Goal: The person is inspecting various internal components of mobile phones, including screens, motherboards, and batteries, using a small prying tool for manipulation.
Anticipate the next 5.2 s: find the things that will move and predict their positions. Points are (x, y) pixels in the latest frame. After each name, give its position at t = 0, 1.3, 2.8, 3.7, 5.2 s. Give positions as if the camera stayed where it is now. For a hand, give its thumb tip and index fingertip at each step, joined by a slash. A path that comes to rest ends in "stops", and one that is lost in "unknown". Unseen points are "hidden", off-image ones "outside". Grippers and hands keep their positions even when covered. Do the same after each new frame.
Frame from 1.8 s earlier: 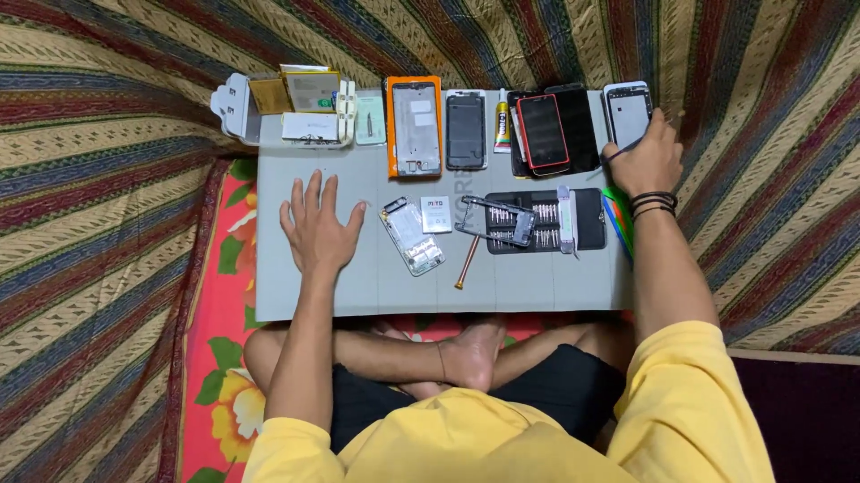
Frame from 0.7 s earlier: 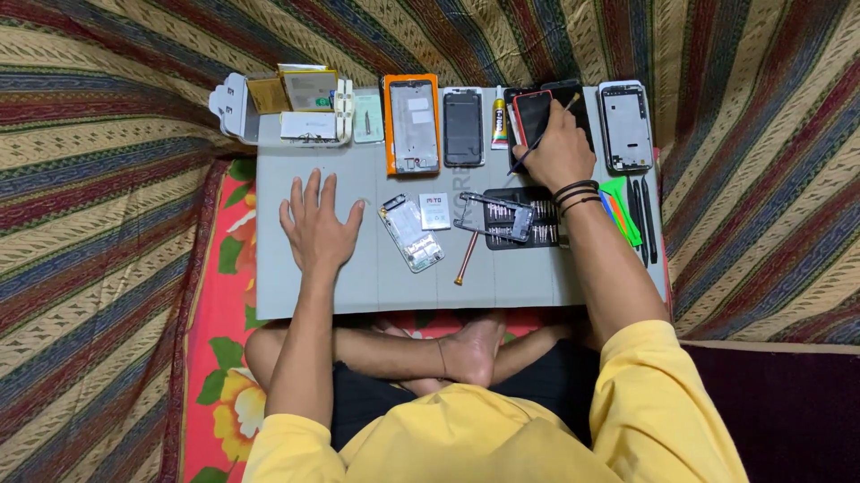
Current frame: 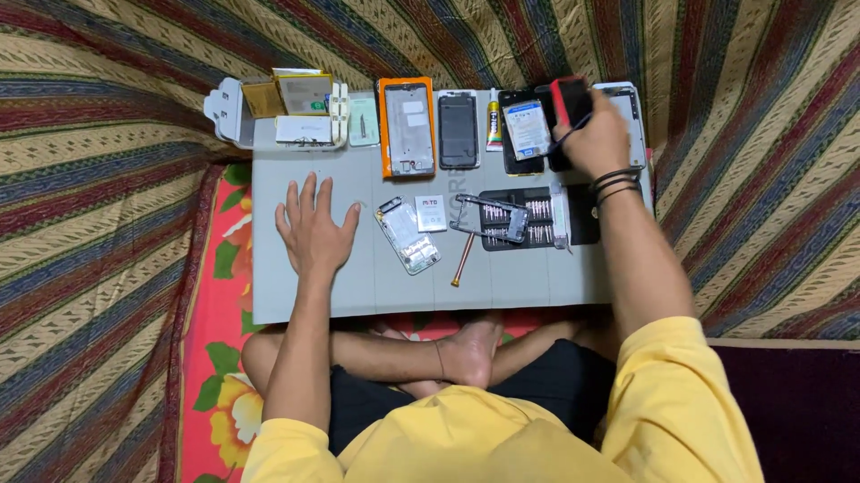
black phone screen panel: (564, 121) (556, 89) stops
thin metal prying tool: (572, 131) (538, 149) (509, 157) (511, 160) (547, 256)
right hand: (563, 129)/(593, 93) (537, 133)/(557, 93) (507, 157)/(523, 117) (505, 158)/(518, 125) (523, 243)/(540, 220)

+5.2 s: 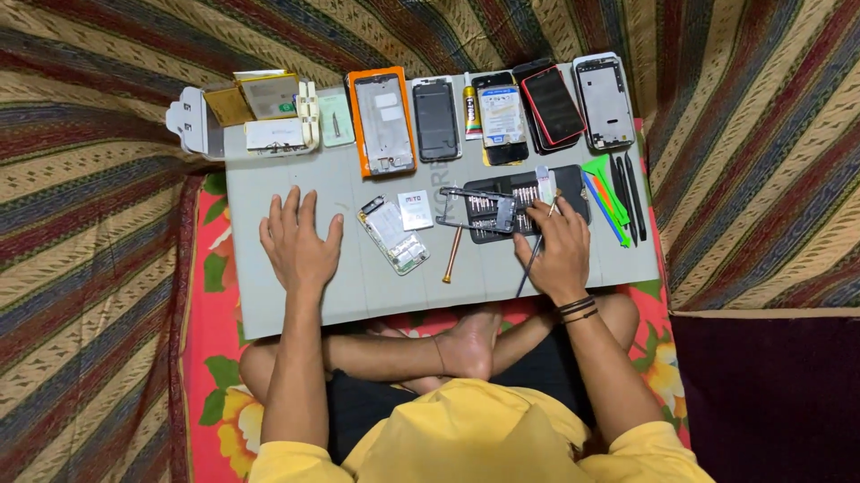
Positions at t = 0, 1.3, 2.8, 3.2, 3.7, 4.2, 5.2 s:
thin metal prying tool: (537, 246) (553, 239) (589, 236) stops
dark plastic phone midframe: (477, 211) (524, 201) (566, 187) stops
left hand: (342, 217)/(315, 196) (349, 218)/(329, 198) (413, 261)/(371, 207) (350, 215)/(347, 207) (340, 198)/(336, 199) (389, 187)/(379, 150) (388, 175)/(381, 169)
right hand: (512, 234)/(528, 209) (517, 228)/(547, 197) (559, 215)/(595, 197) stops

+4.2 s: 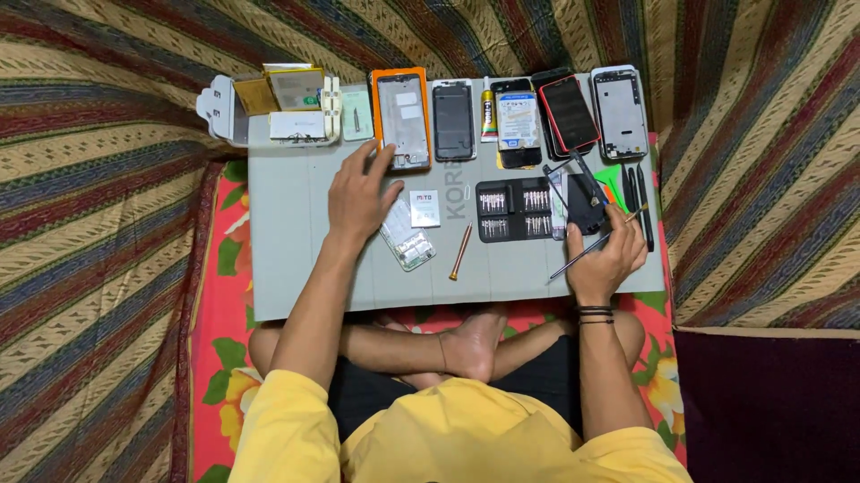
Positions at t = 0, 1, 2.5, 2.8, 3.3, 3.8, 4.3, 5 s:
left hand: (399, 183)/(391, 146) (400, 171)/(393, 164) (405, 170)/(418, 165) (405, 171)/(420, 166) (370, 202)/(362, 179) (327, 225)/(287, 203) (335, 195)/(292, 172) (357, 195)/(315, 168)

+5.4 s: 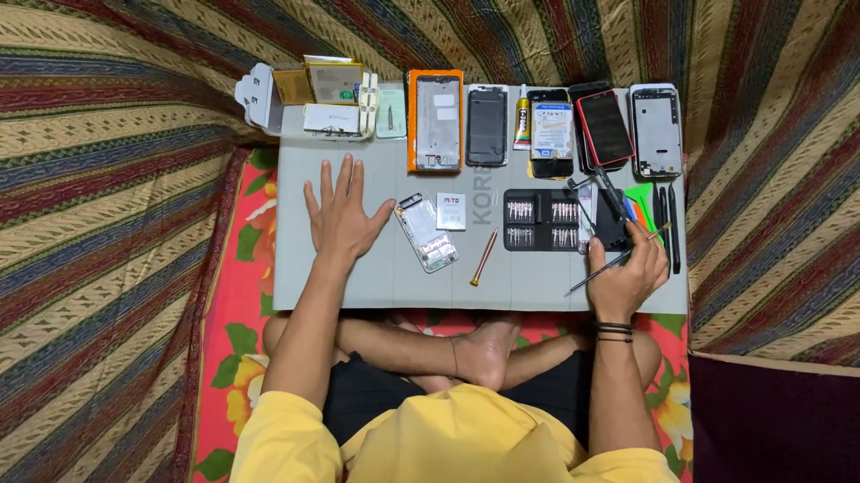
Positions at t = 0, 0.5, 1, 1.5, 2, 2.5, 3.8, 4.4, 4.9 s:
gray phone frame with white stickers: (438, 122) (438, 122) (438, 122) (438, 122) (438, 122) (446, 118) (449, 118) (464, 114) (488, 123)
left hand: (395, 199)/(360, 165) (389, 198)/(364, 172) (387, 203)/(369, 179) (383, 198)/(374, 210) (436, 171)/(413, 144) (433, 169)/(424, 149) (468, 165)/(429, 119) (479, 154)/(441, 104) (506, 164)/(471, 117)

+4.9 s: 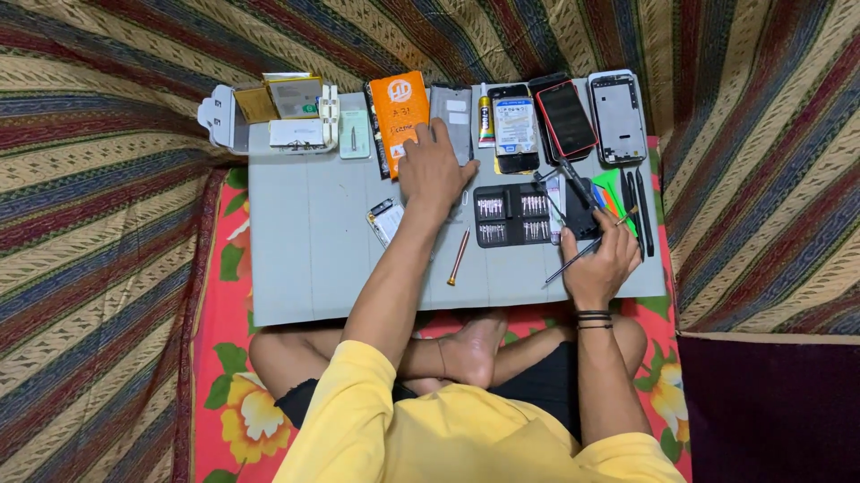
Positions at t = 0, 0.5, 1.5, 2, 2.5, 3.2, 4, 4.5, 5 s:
flat orange box: (403, 123) (403, 123) (407, 123) (406, 125) (404, 110) (381, 96) (401, 118) (394, 122) (368, 74)
flat black printed package: (376, 131) (376, 131) (376, 131) (376, 131) (376, 131) (376, 131) (420, 151) (426, 146) (410, 81)
left hand: (473, 165)/(433, 123) (486, 163)/(445, 128) (417, 140)/(374, 114) (410, 142)/(377, 127) (404, 124)/(395, 118) (382, 122)/(372, 107) (404, 119)/(379, 109) (394, 124)/(375, 118) (371, 90)/(350, 76)

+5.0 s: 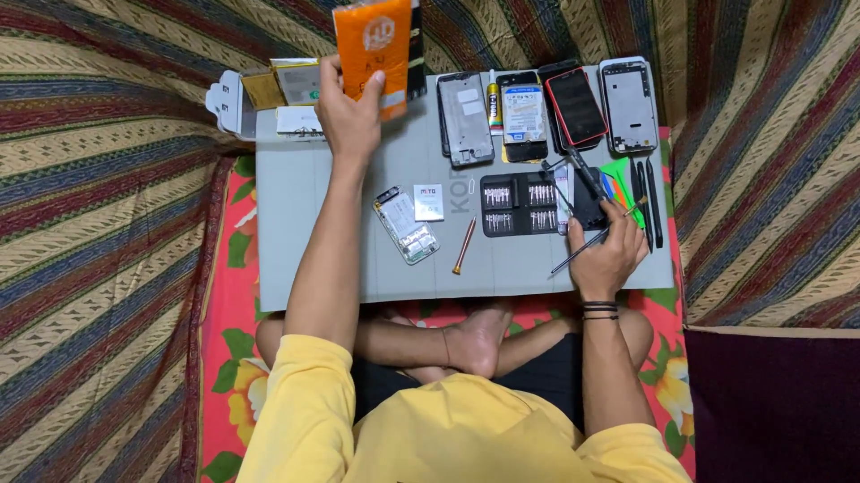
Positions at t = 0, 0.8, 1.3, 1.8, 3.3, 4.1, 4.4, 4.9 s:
flat orange box: (375, 60) (369, 74) (389, 120) (407, 125) stops
flat black printed package: (414, 56) (408, 80) (423, 129) hidden hidden hidden hidden hidden
left hand: (377, 77)/(356, 63) (367, 84)/(348, 70) (386, 117)/(370, 108) (407, 121)/(374, 102) (449, 168)/(447, 122) (323, 215)/(297, 193) (330, 212)/(304, 194) (424, 184)/(391, 140)

